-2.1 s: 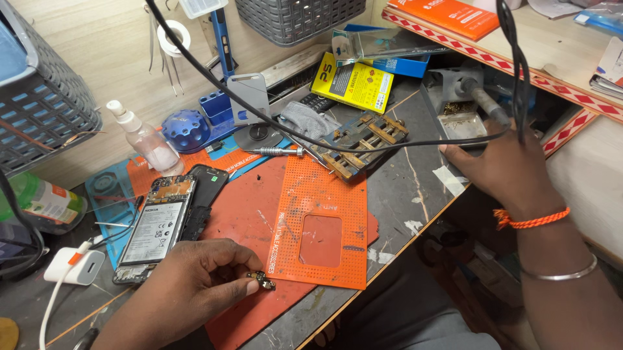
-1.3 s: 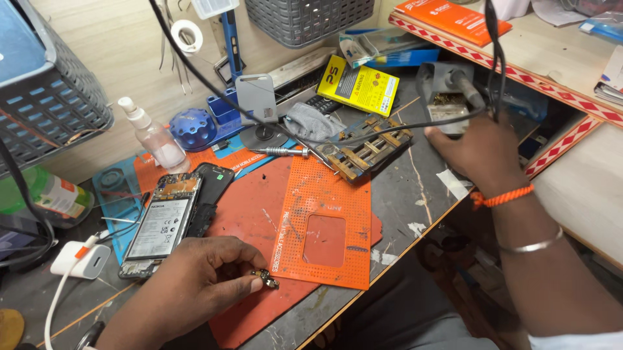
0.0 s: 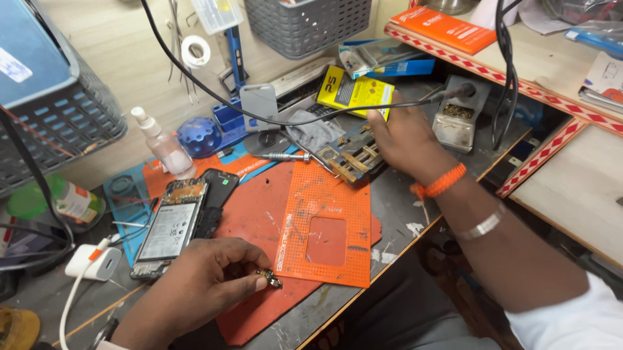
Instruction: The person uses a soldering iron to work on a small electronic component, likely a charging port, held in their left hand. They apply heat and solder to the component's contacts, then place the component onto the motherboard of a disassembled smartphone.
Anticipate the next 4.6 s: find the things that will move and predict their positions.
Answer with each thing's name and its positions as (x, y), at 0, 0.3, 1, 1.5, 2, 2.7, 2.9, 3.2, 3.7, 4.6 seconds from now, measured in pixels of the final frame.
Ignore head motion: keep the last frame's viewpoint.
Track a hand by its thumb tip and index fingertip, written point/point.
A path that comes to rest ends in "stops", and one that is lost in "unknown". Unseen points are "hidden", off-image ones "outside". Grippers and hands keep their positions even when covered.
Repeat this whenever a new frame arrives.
long blue cardboard box: (394, 63) (394, 63) (388, 64) (376, 66) (368, 61) (337, 74) (305, 76) (301, 71) stops
clear plastic container: hidden hidden hidden hidden hidden (395, 56) (395, 56) (395, 56) (395, 56) (365, 61)
left hand: (265, 283)/(269, 268) (264, 284)/(269, 268) (259, 287)/(268, 269) (261, 287)/(267, 269) (261, 287)/(267, 269) (261, 288)/(267, 269) (260, 288)/(268, 271) (261, 287)/(268, 270) (263, 287)/(268, 271) (259, 294)/(266, 275)
right hand: (373, 116)/(389, 102) (378, 90)/(403, 83) (378, 80)/(422, 60) (381, 67)/(408, 55) (377, 55)/(404, 47) (347, 70)/(369, 58) (321, 82)/(340, 52) (335, 76)/(366, 47) (360, 83)/(377, 60) (361, 60)/(384, 47)

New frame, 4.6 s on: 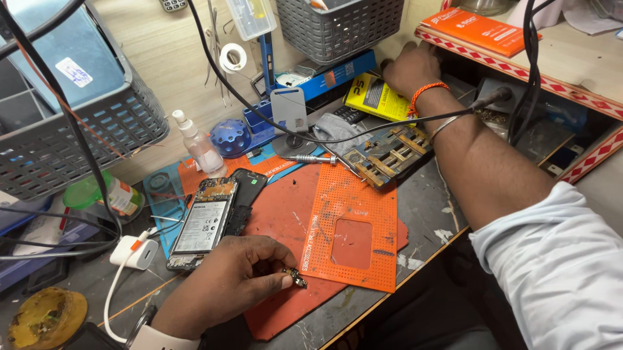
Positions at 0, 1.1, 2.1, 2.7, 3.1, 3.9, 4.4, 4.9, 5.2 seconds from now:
corded soldering iron: (489, 100) (489, 100) (489, 100) (475, 89) (460, 67) (393, 47) (386, 44) stops
metal soldering iron stand: (496, 112) (496, 112) (496, 112) (463, 107) (442, 90) (402, 62) stops
clear plastic container: (391, 64) (440, 103) hidden hidden hidden hidden hidden hidden hidden
right hand: (386, 64)/(410, 50) (397, 169)/(435, 143) (496, 179)/(515, 155) (483, 136)/(484, 135) (463, 116)/(465, 109) (413, 86)/(418, 76) (415, 83)/(419, 71) (416, 84)/(418, 80) (417, 92)/(420, 82)

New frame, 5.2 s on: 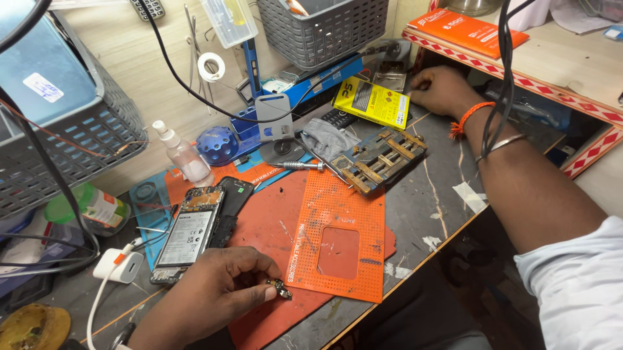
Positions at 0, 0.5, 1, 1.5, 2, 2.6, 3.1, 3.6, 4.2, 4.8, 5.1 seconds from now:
corded soldering iron: (378, 50) (378, 50) (378, 50) (378, 50) (378, 50) (378, 50) (378, 50) (378, 50) (399, 45) (409, 53) (407, 53)
small coil of solder wire: hidden (415, 97) (423, 84) (412, 91) (388, 134) (331, 176) hidden hidden hidden hidden hidden
right hand: (412, 97)/(414, 87) (414, 100)/(418, 93) (418, 93)/(421, 76) (411, 94)/(416, 83) (393, 131)/(392, 125) (327, 171)/(326, 166) (259, 155)/(253, 144) (306, 167)/(309, 161) (394, 44)/(398, 41) (411, 59)/(409, 51) (401, 56)/(405, 47)

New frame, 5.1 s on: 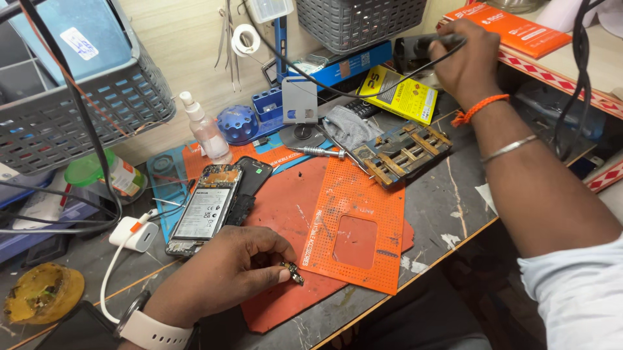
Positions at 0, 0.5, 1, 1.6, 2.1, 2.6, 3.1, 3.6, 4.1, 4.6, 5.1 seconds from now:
small charging port circuit board: (293, 272) (294, 265) (294, 269) (293, 269) (292, 267) outside outside (312, 271) (309, 266) stops
corded soldering iron: (440, 42) (485, 148) (429, 219) (418, 251) (411, 258) (452, 342) outside (423, 263) (418, 269) (416, 270) (419, 275)
left hand: (287, 275)/(293, 263) (286, 268)/(289, 255) (287, 276)/(289, 262) (287, 276)/(289, 260) (285, 274)/(289, 259) outside outside (306, 278)/(307, 265) (302, 274)/(304, 259) stops
right hand: (437, 43)/(442, 33) (501, 159)/(495, 150) (439, 223)/(416, 213) (394, 261)/(391, 240) (393, 262)/(390, 235) (432, 328)/(429, 311) outside/(450, 340) (391, 268)/(390, 247) (384, 271)/(383, 252) stops

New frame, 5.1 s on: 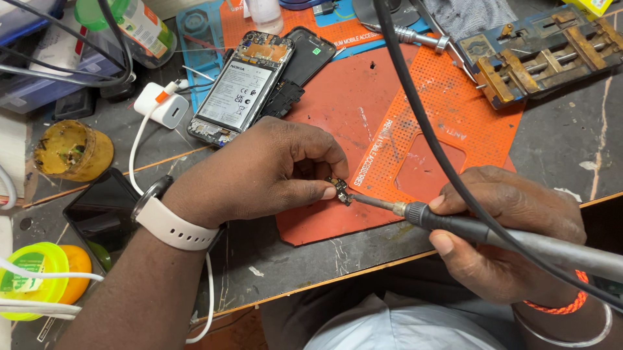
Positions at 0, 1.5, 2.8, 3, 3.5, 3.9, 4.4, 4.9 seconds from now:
corded soldering iron: (479, 230) (482, 227) (484, 228) (487, 229) outside outside outside outside
left hand: (330, 200)/(336, 180) (334, 199)/(339, 180) (333, 199)/(340, 181) (331, 199)/(339, 180) (330, 187)/(338, 175) (321, 186)/(333, 176) (323, 188)/(331, 178) (325, 193)/(328, 180)
right hand: (433, 225)/(445, 200) (432, 223)/(445, 198) (432, 221)/(442, 195) (432, 219)/(444, 196) outside outside outside outside

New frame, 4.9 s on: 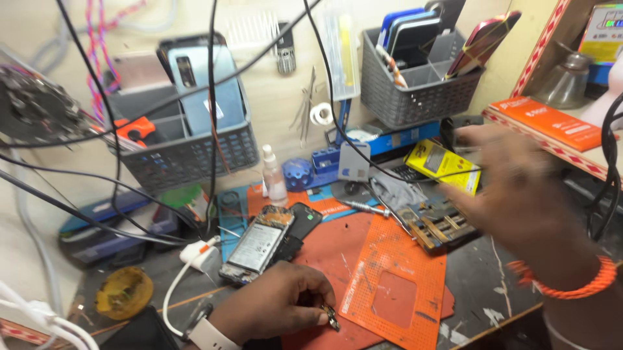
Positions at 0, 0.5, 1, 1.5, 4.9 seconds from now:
corded soldering iron: (500, 124) (510, 138) stops
left hand: (324, 321)/(326, 311) (321, 329)/(324, 318) (311, 325)/(318, 316) (311, 325)/(318, 314) (310, 312)/(310, 308)
right hand: (448, 191)/(470, 135) (402, 152)/(417, 160) (452, 169)/(479, 139) (357, 132)/(367, 128) (516, 1)/(521, 6)

